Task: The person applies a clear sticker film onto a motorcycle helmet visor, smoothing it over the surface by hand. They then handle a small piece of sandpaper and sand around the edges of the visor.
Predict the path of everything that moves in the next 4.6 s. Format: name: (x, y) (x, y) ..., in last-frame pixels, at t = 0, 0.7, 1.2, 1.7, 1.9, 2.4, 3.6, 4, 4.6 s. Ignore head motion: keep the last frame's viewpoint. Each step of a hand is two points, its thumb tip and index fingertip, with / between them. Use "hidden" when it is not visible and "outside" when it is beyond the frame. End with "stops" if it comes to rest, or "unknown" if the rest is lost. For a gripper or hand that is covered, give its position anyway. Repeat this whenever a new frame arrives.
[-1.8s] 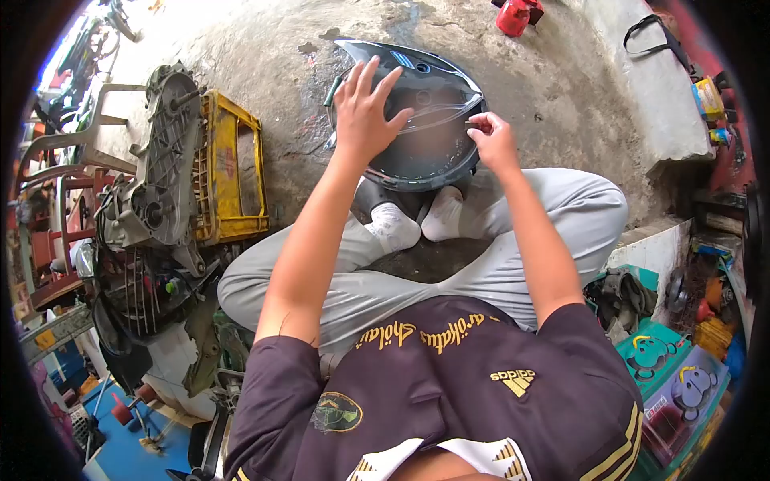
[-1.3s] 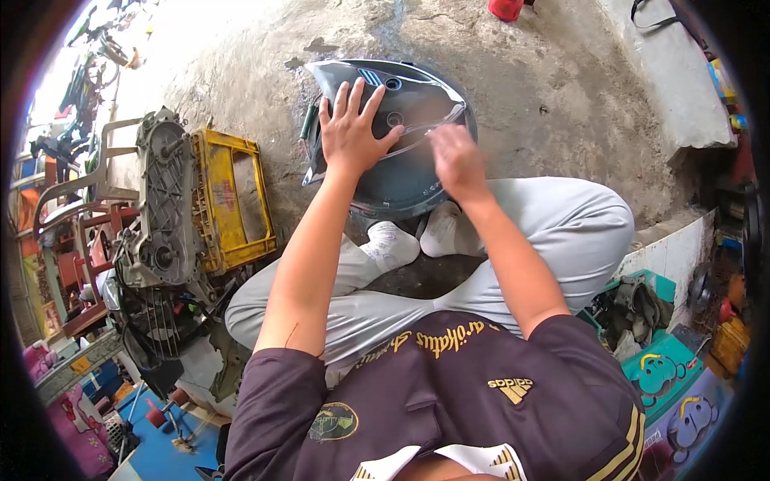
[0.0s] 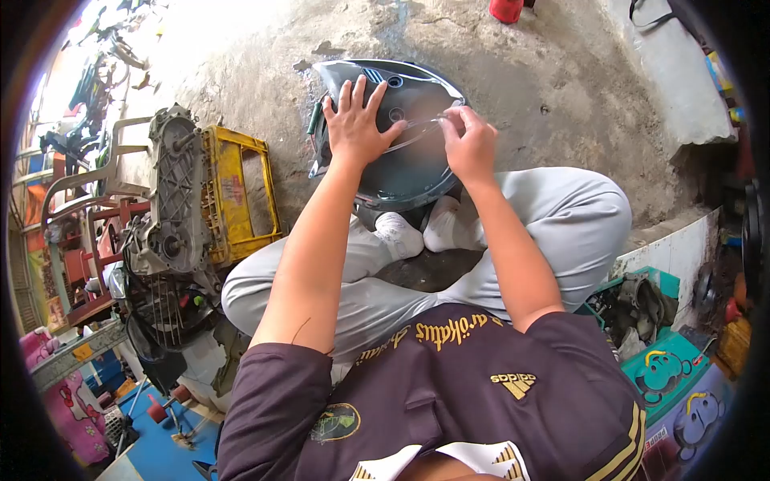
glossy black visor-like panel: (399, 108) (397, 106) (385, 103) (390, 100) (388, 99) (384, 97) hidden (382, 100) (377, 99)
small worn sandpaper scrap: (442, 117) (531, 52) (427, 93) hidden hidden hidden hidden hidden hidden
left hand: (401, 122)/(383, 82) (394, 118)/(405, 61) (383, 134)/(384, 84) (385, 133)/(387, 85) (384, 133)/(383, 83) (386, 134)/(373, 87) unknown
right hand: (445, 120)/(449, 114) (534, 55)/(530, 46) (430, 93)/(434, 90) (429, 98)/(429, 93) (429, 82)/(430, 80) (417, 99)/(418, 96) (411, 100)/(415, 99) (410, 82)/(414, 85) (397, 92)/(394, 87)

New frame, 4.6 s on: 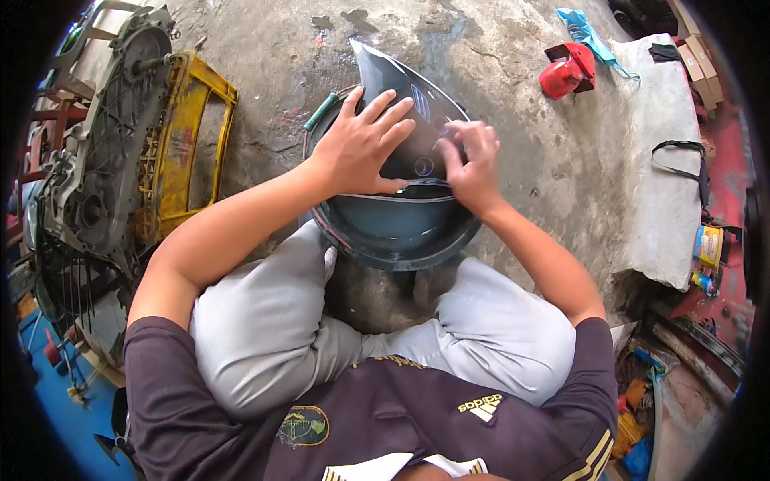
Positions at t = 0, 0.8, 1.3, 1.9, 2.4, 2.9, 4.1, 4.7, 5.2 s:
glossy black visor-like panel: (416, 139) (413, 136) (405, 136) (399, 130) (394, 126) (393, 123) hidden (403, 144) (442, 251)
right hand: (442, 143)/(443, 137) (436, 197)/(435, 156) (432, 188)/(435, 139) (416, 210)/(405, 163) (407, 206)/(395, 156) (401, 210)/(390, 156) (401, 137)/(405, 95) (457, 149)/(456, 138) (593, 267)/(587, 209)

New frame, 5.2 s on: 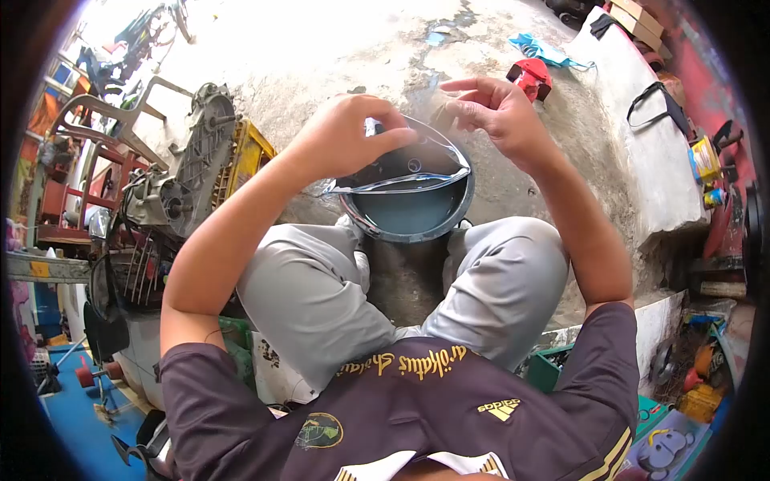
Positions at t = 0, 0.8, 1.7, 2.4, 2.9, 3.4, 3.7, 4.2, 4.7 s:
small worn sandpaper scrap: (443, 108) (449, 113) (453, 141) (456, 171) (440, 177) (431, 180) (423, 190) hidden hidden
left hand: (406, 138)/(399, 128) (435, 114)/(431, 118) (426, 153)/(421, 144) (443, 206)/(432, 184) (429, 204)/(423, 182) (416, 209)/(410, 196) (417, 209)/(407, 194) (394, 182)/(391, 163) (373, 185)/(371, 143)
right hand: (452, 104)/(439, 90) (469, 128)/(461, 104) (476, 136)/(465, 132) (466, 164)/(470, 154) (456, 174)/(451, 166) (437, 176)/(444, 176) (431, 187)/(433, 177) (450, 162)/(443, 156) (440, 184)/(439, 169)

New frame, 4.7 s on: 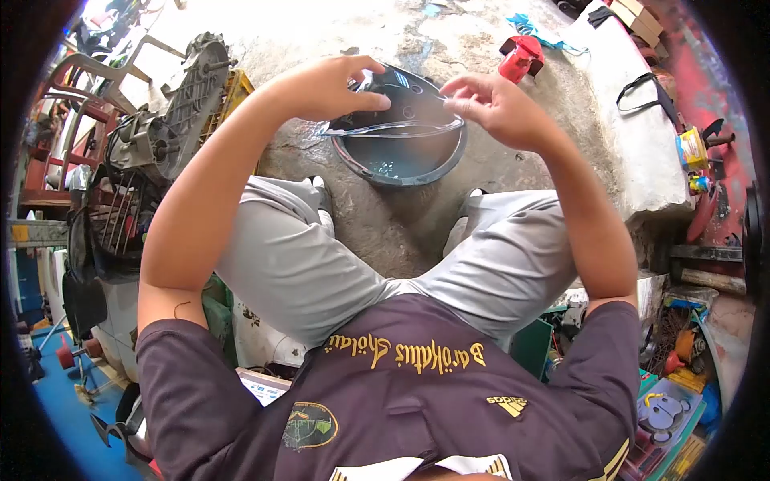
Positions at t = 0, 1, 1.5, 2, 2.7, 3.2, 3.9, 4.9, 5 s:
yellow-brown sandpaper sheet: hidden hidden hidden hidden (321, 70) outside (438, 34) (435, 89) (423, 95)
left hand: (380, 106)/(378, 72) (306, 135)/(308, 126) (343, 146)/(339, 123) (343, 143)/(338, 125) (318, 75)/(312, 56) (346, 1)/outside (422, 21)/outside (429, 62)/(427, 57) (427, 68)/(426, 63)
right hand: (447, 107)/(444, 98) (421, 138)/(418, 129) (320, 108)/(317, 95) (345, 100)/(344, 89) (353, 65)/(357, 58) (395, 13)/(400, 1) (476, 28)/(471, 29) (457, 68)/(451, 64) (452, 72)/(448, 66)

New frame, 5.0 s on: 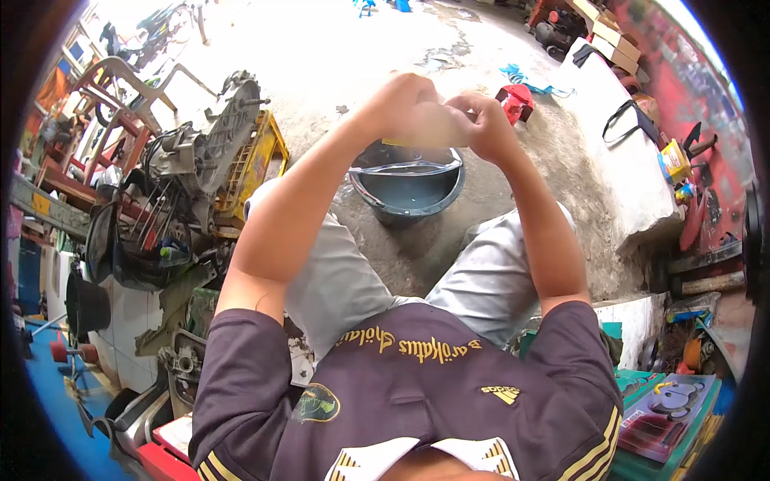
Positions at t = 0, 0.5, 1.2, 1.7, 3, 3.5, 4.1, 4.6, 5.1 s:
yellow-brown sandpaper sheet: (427, 130) (420, 154) (423, 164) (429, 164) (440, 168) (449, 166) (453, 166) stops
left hand: (430, 109)/(429, 106) (418, 133)/(419, 128) (417, 144)/(418, 139) (424, 145)/(426, 140) (432, 146)/(435, 142) (437, 143)/(440, 139) (441, 139)/(442, 136) (441, 152)/(442, 150) (438, 146)/(437, 141)
right hand: (448, 111)/(445, 108) (439, 134)/(434, 132) (441, 148)/(438, 147) (446, 143)/(444, 143) (454, 145)/(449, 147) (455, 138)/(448, 145) (459, 138)/(454, 145) (454, 147)/(447, 156) (457, 139)/(455, 153)

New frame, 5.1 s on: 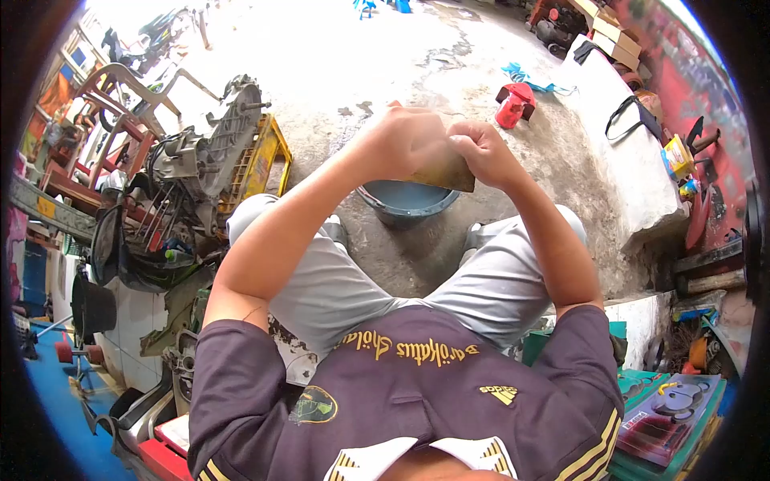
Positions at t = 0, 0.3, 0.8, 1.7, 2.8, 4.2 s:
yellow-brown sandpaper sheet: (448, 171) (453, 165) (449, 159) (451, 140) (448, 129) (448, 126)
right hand: (452, 138)/(451, 152) (453, 136)/(450, 150) (453, 139)/(447, 144) (454, 133)/(441, 129) (446, 130)/(438, 128) (446, 132)/(441, 136)

